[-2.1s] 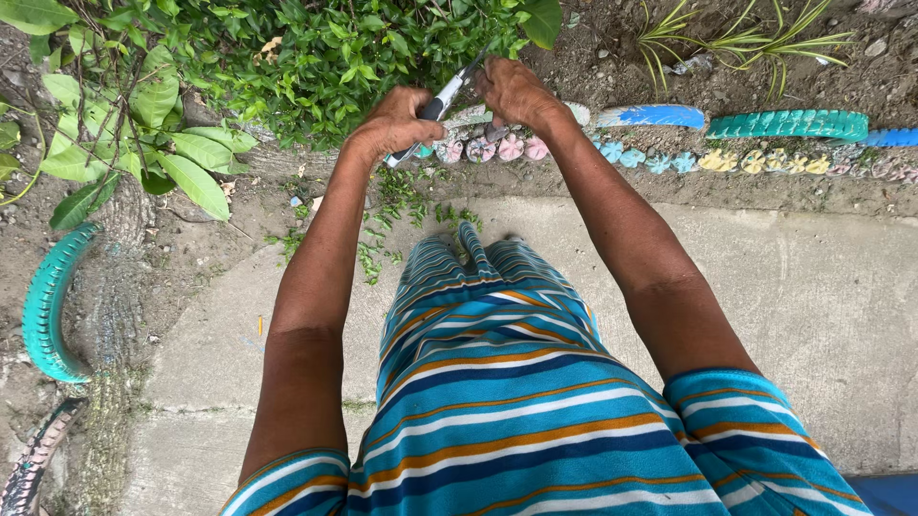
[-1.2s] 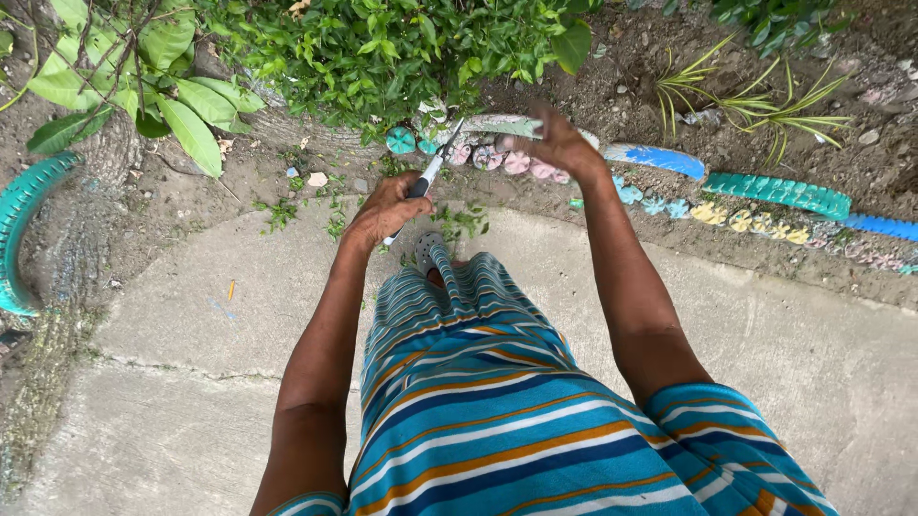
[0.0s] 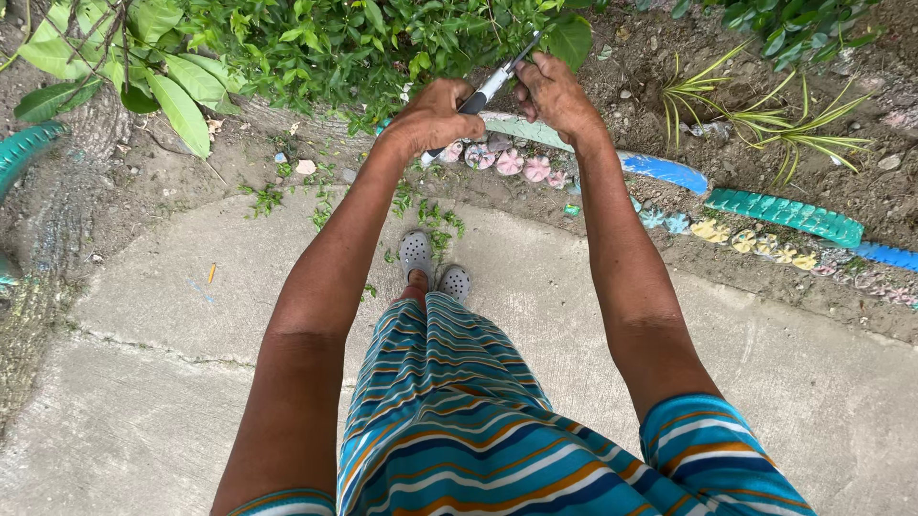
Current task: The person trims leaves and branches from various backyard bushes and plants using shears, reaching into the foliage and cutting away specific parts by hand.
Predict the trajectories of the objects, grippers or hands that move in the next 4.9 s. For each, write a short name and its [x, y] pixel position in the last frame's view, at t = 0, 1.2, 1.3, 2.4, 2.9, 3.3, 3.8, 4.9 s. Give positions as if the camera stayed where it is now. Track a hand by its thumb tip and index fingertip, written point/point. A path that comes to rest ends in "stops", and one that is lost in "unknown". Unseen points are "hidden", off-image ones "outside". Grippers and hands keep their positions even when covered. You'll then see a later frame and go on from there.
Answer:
silver pruning shears with dark grip: [483, 93] [396, 158] [399, 152] [423, 148] [355, 250] [399, 263] [435, 242] [529, 115]
left hand: [477, 137]/[472, 116] [395, 188]/[388, 185] [400, 179]/[393, 178] [404, 180]/[401, 163] [361, 272]/[364, 256] [412, 271]/[413, 266] [443, 272]/[447, 248] [541, 127]/[551, 121]
right hand: [519, 63]/[520, 82] [445, 110]/[472, 87] [448, 112]/[472, 92] [459, 137]/[453, 141] [409, 231]/[429, 185] [444, 238]/[459, 251] [502, 197]/[498, 195] [557, 43]/[556, 31]

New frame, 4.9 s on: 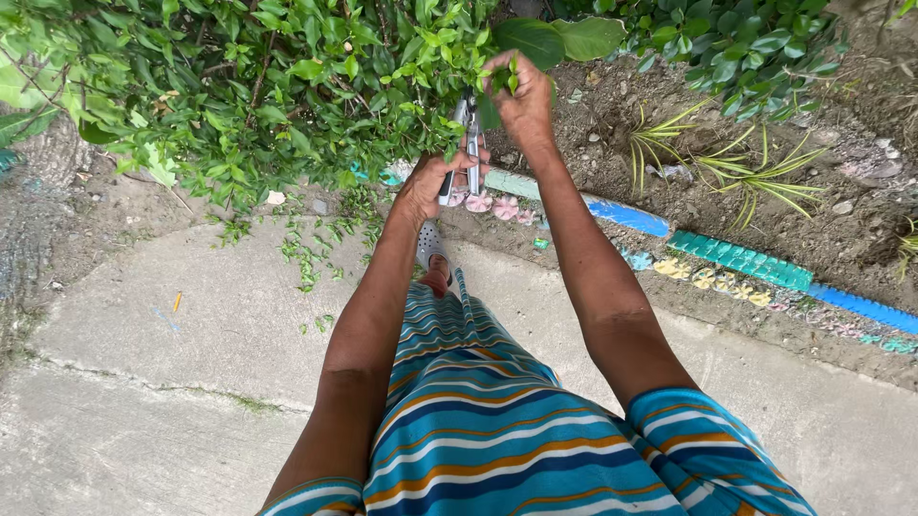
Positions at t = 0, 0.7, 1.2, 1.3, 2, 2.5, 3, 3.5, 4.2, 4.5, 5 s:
silver pruning shears with dark grip: [463, 148] [434, 225] [433, 184] [435, 170] [456, 125] [420, 206] [422, 184] [413, 157] [404, 173] [413, 162] [426, 155]
left hand: [472, 159]/[485, 155] [440, 253]/[443, 241] [443, 214]/[442, 202] [443, 200]/[441, 192] [455, 161]/[447, 148] [425, 233]/[424, 220] [427, 218]/[421, 200] [417, 189]/[415, 192] [409, 191]/[405, 199] [413, 186]/[409, 195] [428, 181]/[423, 185]
right hand: [492, 84]/[489, 72] [491, 100]/[521, 69] [493, 68]/[491, 76] [495, 68]/[494, 77] [511, 91]/[511, 97] [475, 89]/[489, 58] [476, 91]/[479, 83] [479, 83]/[480, 82] [450, 117]/[449, 118] [460, 109]/[460, 111] [467, 107]/[471, 112]

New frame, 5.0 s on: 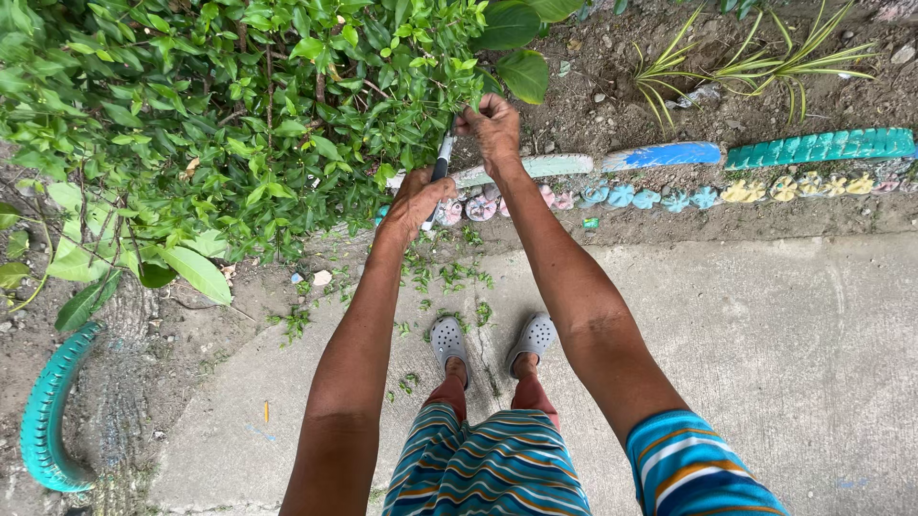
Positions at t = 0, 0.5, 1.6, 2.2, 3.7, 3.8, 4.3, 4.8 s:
silver pruning shears with dark grip: [442, 162] [438, 159] [419, 315] [415, 273] [305, 176] [295, 147] [323, 111] [311, 187]
left hand: [452, 185]/[448, 193] [449, 190]/[438, 183] [432, 328]/[434, 323] [436, 298]/[433, 266] [312, 220]/[355, 188] [291, 177]/[346, 153] [341, 121]/[365, 105] [321, 242]/[357, 191]
right hand: [464, 105]/[470, 107] [464, 108]/[473, 108] [481, 208]/[480, 185] [443, 92]/[440, 80] outside outside outside [534, 68]/[533, 70]

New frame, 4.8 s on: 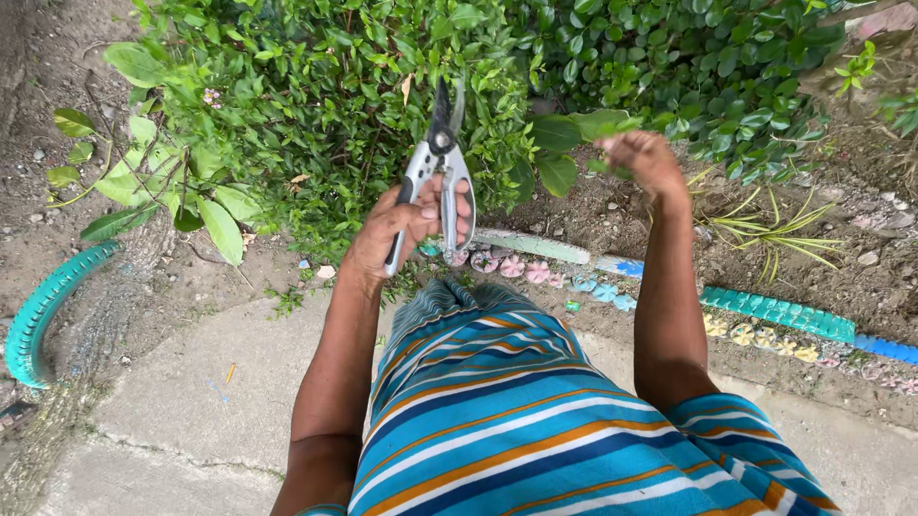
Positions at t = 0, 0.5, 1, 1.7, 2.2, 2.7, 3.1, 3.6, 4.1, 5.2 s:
silver pruning shears with dark grip: [438, 169] [523, 149] [511, 162] [501, 135] [500, 134] [497, 124] [495, 121] [520, 162] [489, 185] outside
left hand: [433, 212]/[465, 185] [519, 184]/[541, 170] [530, 177]/[525, 188] [514, 150]/[516, 164] [513, 148]/[514, 155] [506, 134]/[511, 146] [502, 135]/[509, 142] [523, 161]/[530, 166] [491, 234]/[499, 185] [381, 44]/[361, 20]
right hand: [605, 145]/[604, 146] [516, 196]/[515, 188] [505, 103]/[497, 58] [534, 96]/[497, 87] [499, 39]/[504, 59] [505, 66]/[508, 70] [507, 71]/[515, 70] [522, 108]/[525, 107] [519, 100]/[516, 107] outside

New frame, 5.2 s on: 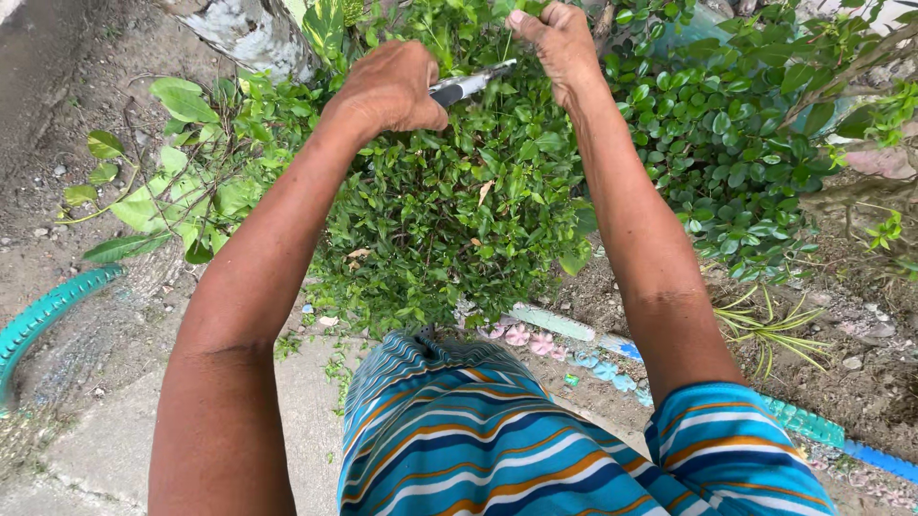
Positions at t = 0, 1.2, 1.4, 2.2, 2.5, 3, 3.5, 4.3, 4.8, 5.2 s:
silver pruning shears with dark grip: [459, 89] [469, 70] [412, 47] [487, 68] [505, 73] [498, 73] [446, 55] [328, 329] [389, 361] [398, 349]
bunch of green leafy clippings: [514, 22] [603, 6] [620, 3] [543, 5] [543, 8] [538, 17] [483, 159] [413, 343] hidden hidden
left hand: [433, 129]/[420, 108] [436, 129]/[434, 85] [399, 111]/[384, 61] [468, 104]/[454, 85] [480, 105]/[471, 90] [466, 94]/[463, 86] [431, 113]/[408, 70] [368, 361]/[351, 329] [419, 402]/[400, 353] [421, 385]/[412, 344]

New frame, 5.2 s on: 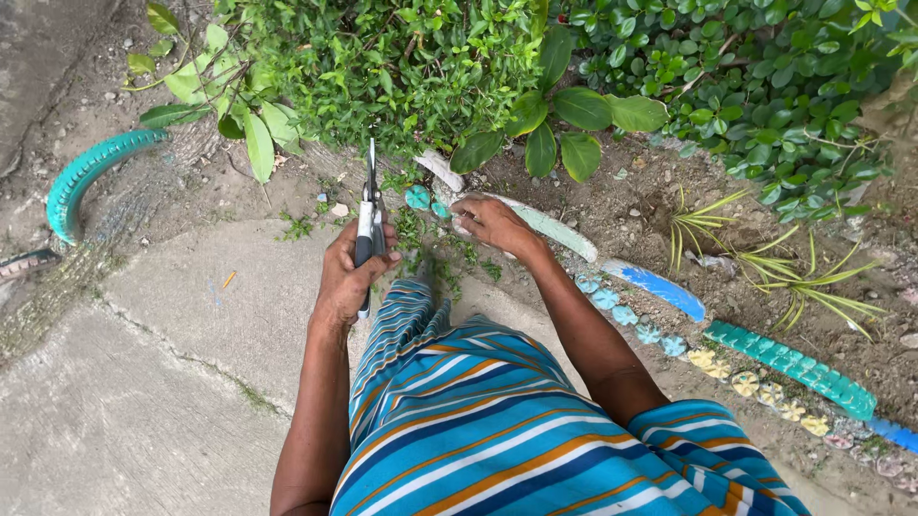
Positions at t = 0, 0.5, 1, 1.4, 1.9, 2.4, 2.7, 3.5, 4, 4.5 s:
silver pruning shears with dark grip: [370, 222] [501, 216] [551, 193] [542, 83] [520, 80] [521, 75] [510, 119] [525, 226] [465, 131] [510, 97]
left hand: [392, 261]/[386, 220] [496, 267]/[508, 224] [562, 235]/[546, 195] [566, 103]/[553, 106] [537, 100]/[536, 99] [539, 81]/[537, 80] [524, 149]/[526, 132] [535, 262]/[536, 216] [464, 160]/[497, 138] [500, 111]/[534, 121]
right hand: [458, 220]/[453, 207] [607, 94]/[604, 87] [532, 28]/[531, 25] [547, 11]/[549, 12] [545, 17]/[550, 17] [548, 22]/[553, 21] [601, 22]/[602, 21] [512, 187]/[508, 176] outside outside

